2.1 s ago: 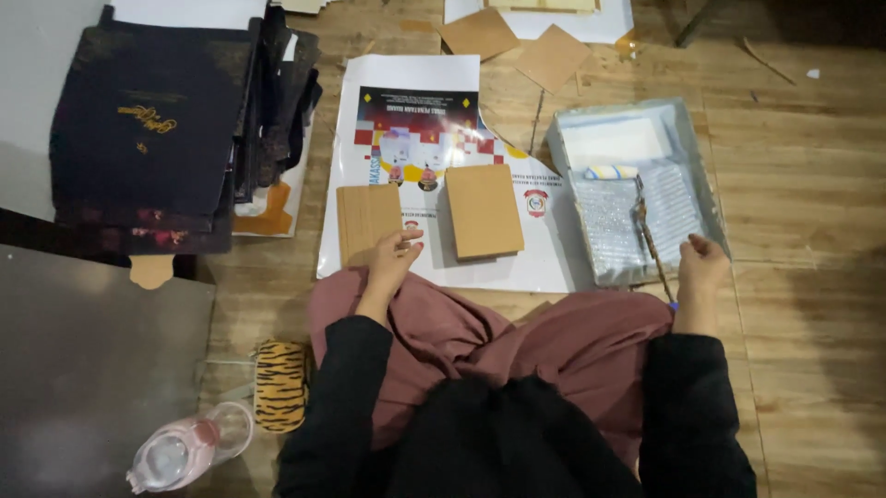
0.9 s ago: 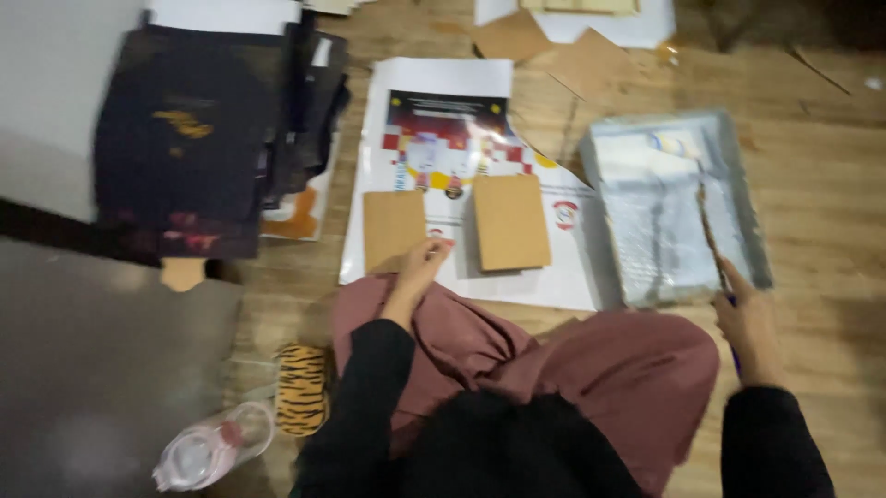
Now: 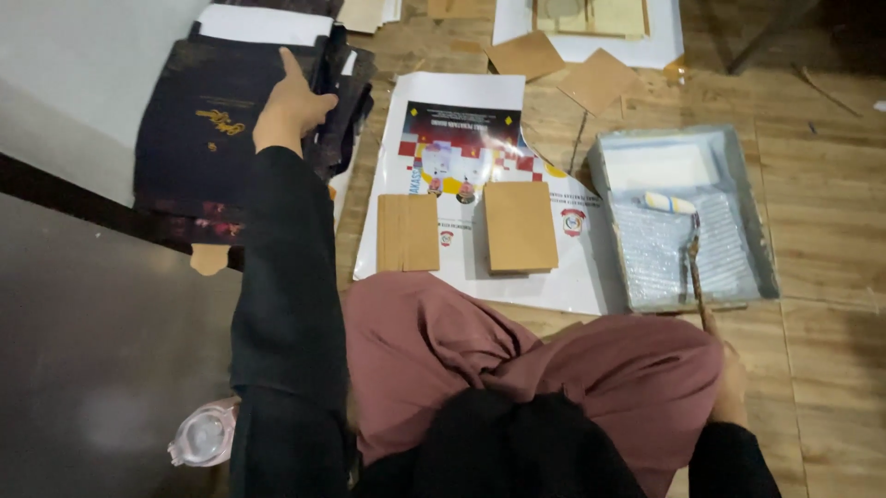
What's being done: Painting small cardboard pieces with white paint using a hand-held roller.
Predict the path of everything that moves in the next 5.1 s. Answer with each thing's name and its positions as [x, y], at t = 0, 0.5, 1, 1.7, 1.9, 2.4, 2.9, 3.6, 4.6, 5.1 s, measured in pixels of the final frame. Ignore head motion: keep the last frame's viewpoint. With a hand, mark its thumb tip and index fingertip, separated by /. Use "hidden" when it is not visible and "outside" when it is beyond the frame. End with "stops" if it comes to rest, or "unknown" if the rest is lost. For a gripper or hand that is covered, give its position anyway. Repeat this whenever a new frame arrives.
paint roller with blue handle: [696, 288] [698, 291] [698, 292] [716, 261] [710, 260] [700, 262] [710, 281] [772, 351] [754, 272] [588, 324]
left hand: [326, 102]/[274, 52] [321, 103]/[258, 53] [321, 106]/[261, 59] [455, 252]/[430, 215] [447, 255]/[418, 224] [465, 251]/[458, 263] [458, 263]/[443, 258] [456, 263]/[429, 226] [460, 268]/[438, 234] [482, 285]/[480, 285]
right hand: [639, 428]/[649, 419] [696, 439]/[707, 421] [699, 438]/[708, 411] [735, 318]/[725, 273] [731, 309]/[720, 268] [716, 305]/[704, 270] [738, 339]/[724, 298] [829, 428]/[803, 373] [773, 305]/[761, 277] [614, 398]/[608, 343]

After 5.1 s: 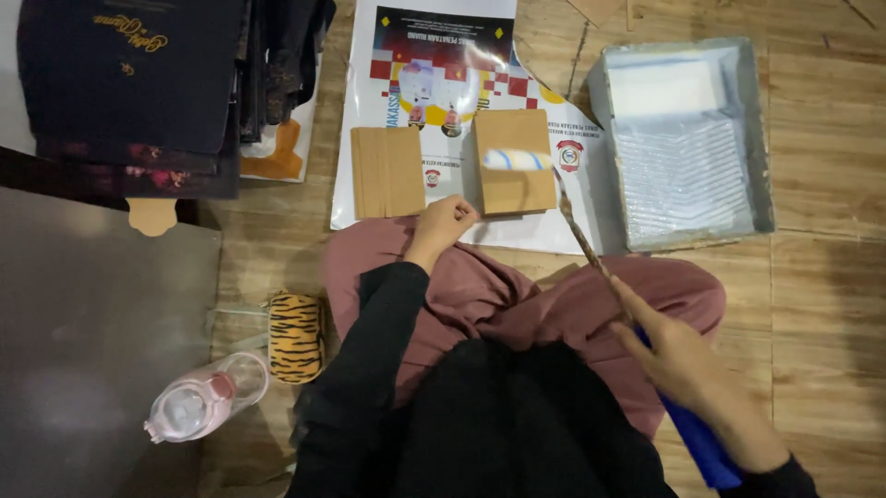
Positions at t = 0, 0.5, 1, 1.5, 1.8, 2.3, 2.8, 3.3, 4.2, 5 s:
paint roller with blue handle: [592, 260] [582, 269] [575, 236] [576, 248] [563, 222] [560, 243] [557, 226] [576, 288] [600, 284] [596, 251]
left hand: [472, 217]/[468, 218] [479, 221]/[472, 225] [480, 220]/[474, 221] [475, 222]/[473, 222] [460, 218]/[466, 214] [428, 199]/[420, 175] [424, 194]/[412, 174] stops
right hand: [619, 337]/[614, 279] [590, 349]/[595, 290] [582, 293]/[580, 248] [597, 305]/[583, 256] [579, 280]/[568, 232] [583, 305]/[569, 255] [566, 284]/[564, 236] [605, 368]/[595, 308] [630, 362]/[616, 302] [619, 317]/[604, 260]

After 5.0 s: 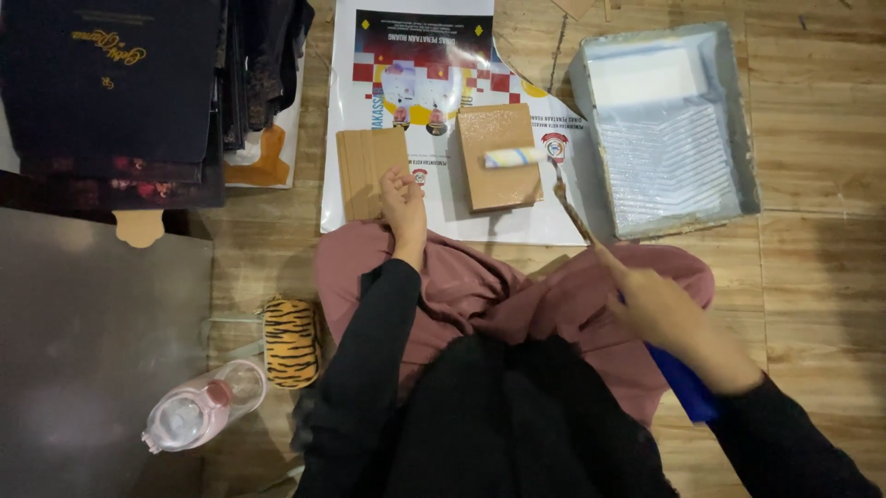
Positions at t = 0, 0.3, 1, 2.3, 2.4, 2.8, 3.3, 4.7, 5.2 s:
paint roller with blue handle: [587, 235] [569, 159] [608, 295] [598, 281] [634, 256] [726, 210] [699, 211] stops
left hand: [413, 187]/[397, 168] [411, 188]/[396, 168] [416, 187]/[402, 169] [416, 190]/[402, 168] [417, 190]/[403, 167] [443, 191]/[446, 180] [450, 198]/[453, 185] stops
right hand: [612, 299]/[596, 244] [589, 218]/[580, 175] [654, 373]/[629, 316] [645, 362]/[615, 294] [680, 341]/[680, 323] [742, 280]/[752, 249] [632, 197]/[632, 168] [545, 197]/[534, 196] [545, 195]/[533, 195]

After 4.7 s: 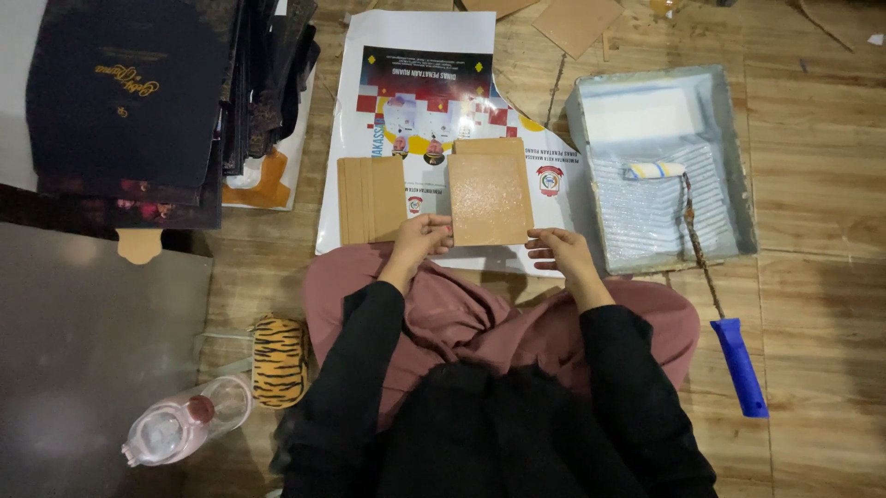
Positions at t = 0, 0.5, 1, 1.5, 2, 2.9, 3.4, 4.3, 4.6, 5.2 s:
single brown cardboard piece: [489, 198] [487, 198] [484, 190] [429, 14] [390, 17] stops
thick stack of brown cardboard pieces: [494, 185] [494, 185] [494, 185] [494, 185] [494, 185] [494, 185] [492, 183] [492, 184] [489, 184] [476, 195]
left hand: [445, 231]/[449, 221] [447, 233]/[450, 223] [444, 232]/[446, 220] [405, 99]/[400, 92] [375, 128]/[378, 130] [385, 184]/[382, 181] [463, 216]/[449, 210] [463, 219]/[447, 214] [457, 217]/[446, 216] [459, 199]/[442, 195]
right hand: [544, 235]/[533, 233] [543, 233]/[532, 232] [541, 231]/[532, 225] [542, 223]/[532, 217] [541, 219]/[530, 216] [544, 225]/[541, 216] [511, 230]/[529, 221] [511, 204]/[525, 215] [508, 205]/[512, 221] [498, 233]/[504, 213]

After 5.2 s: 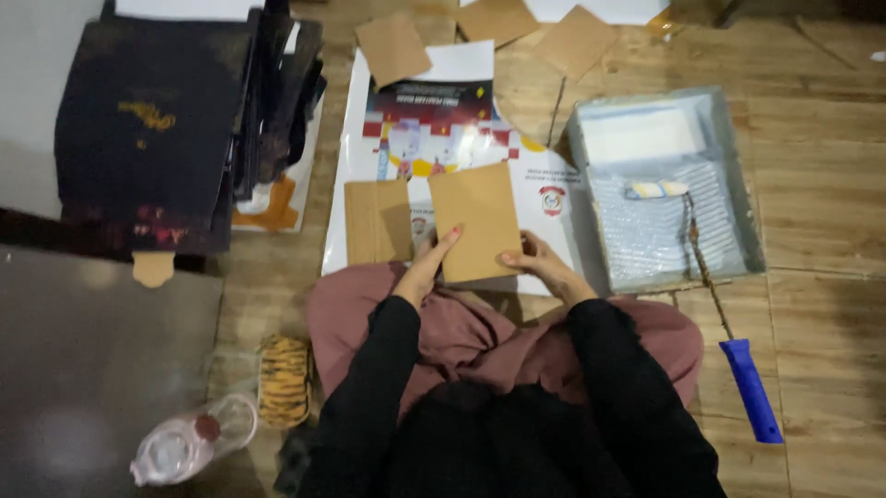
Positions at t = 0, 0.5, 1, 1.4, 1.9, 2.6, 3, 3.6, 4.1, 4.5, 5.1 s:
thick stack of brown cardboard pieces: [476, 223] [507, 244] [515, 235] [488, 226] [480, 218] stops
left hand: [459, 227]/[445, 223] [485, 281]/[465, 229] [485, 273]/[461, 230] [475, 243]/[459, 243] [467, 246]/[446, 239] [346, 224]/[359, 217] [362, 223]/[346, 225] [360, 224]/[340, 228] [353, 222]/[338, 229] [348, 225]/[337, 231] [349, 231]/[332, 219]
right hand: [498, 259]/[506, 239] [512, 279]/[519, 257] [518, 279]/[520, 248] [504, 255]/[514, 241] [492, 258]/[511, 240] [501, 258]/[519, 241] stops

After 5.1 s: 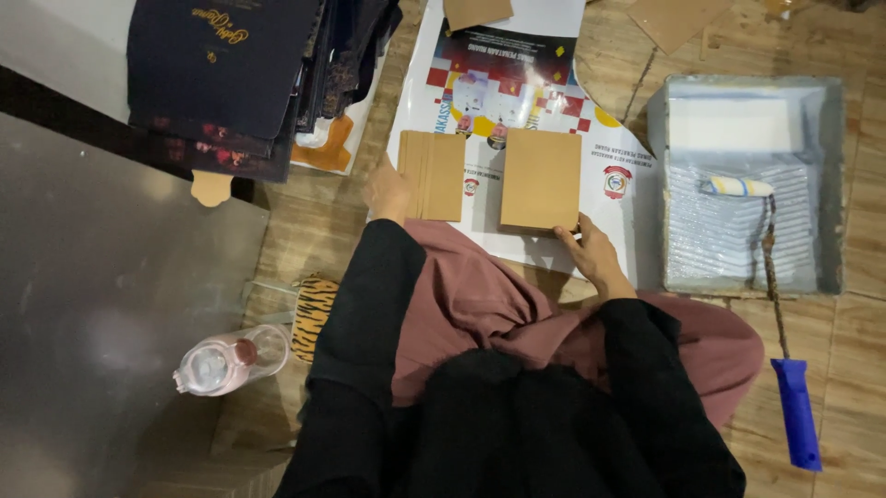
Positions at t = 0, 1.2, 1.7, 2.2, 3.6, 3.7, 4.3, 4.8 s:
left hand: [402, 174]/[385, 159] [505, 201]/[505, 172] [516, 206]/[500, 193] [515, 204]/[497, 193] [450, 180]/[449, 162] [447, 194]/[448, 167] [448, 201]/[447, 183] [449, 200]/[448, 189]
right hand: [557, 226]/[577, 218] [551, 220]/[591, 193] [595, 187]/[580, 208] [585, 197]/[574, 208] [563, 222]/[596, 203] [557, 236]/[592, 208] [560, 245]/[590, 210] [560, 245]/[588, 209]

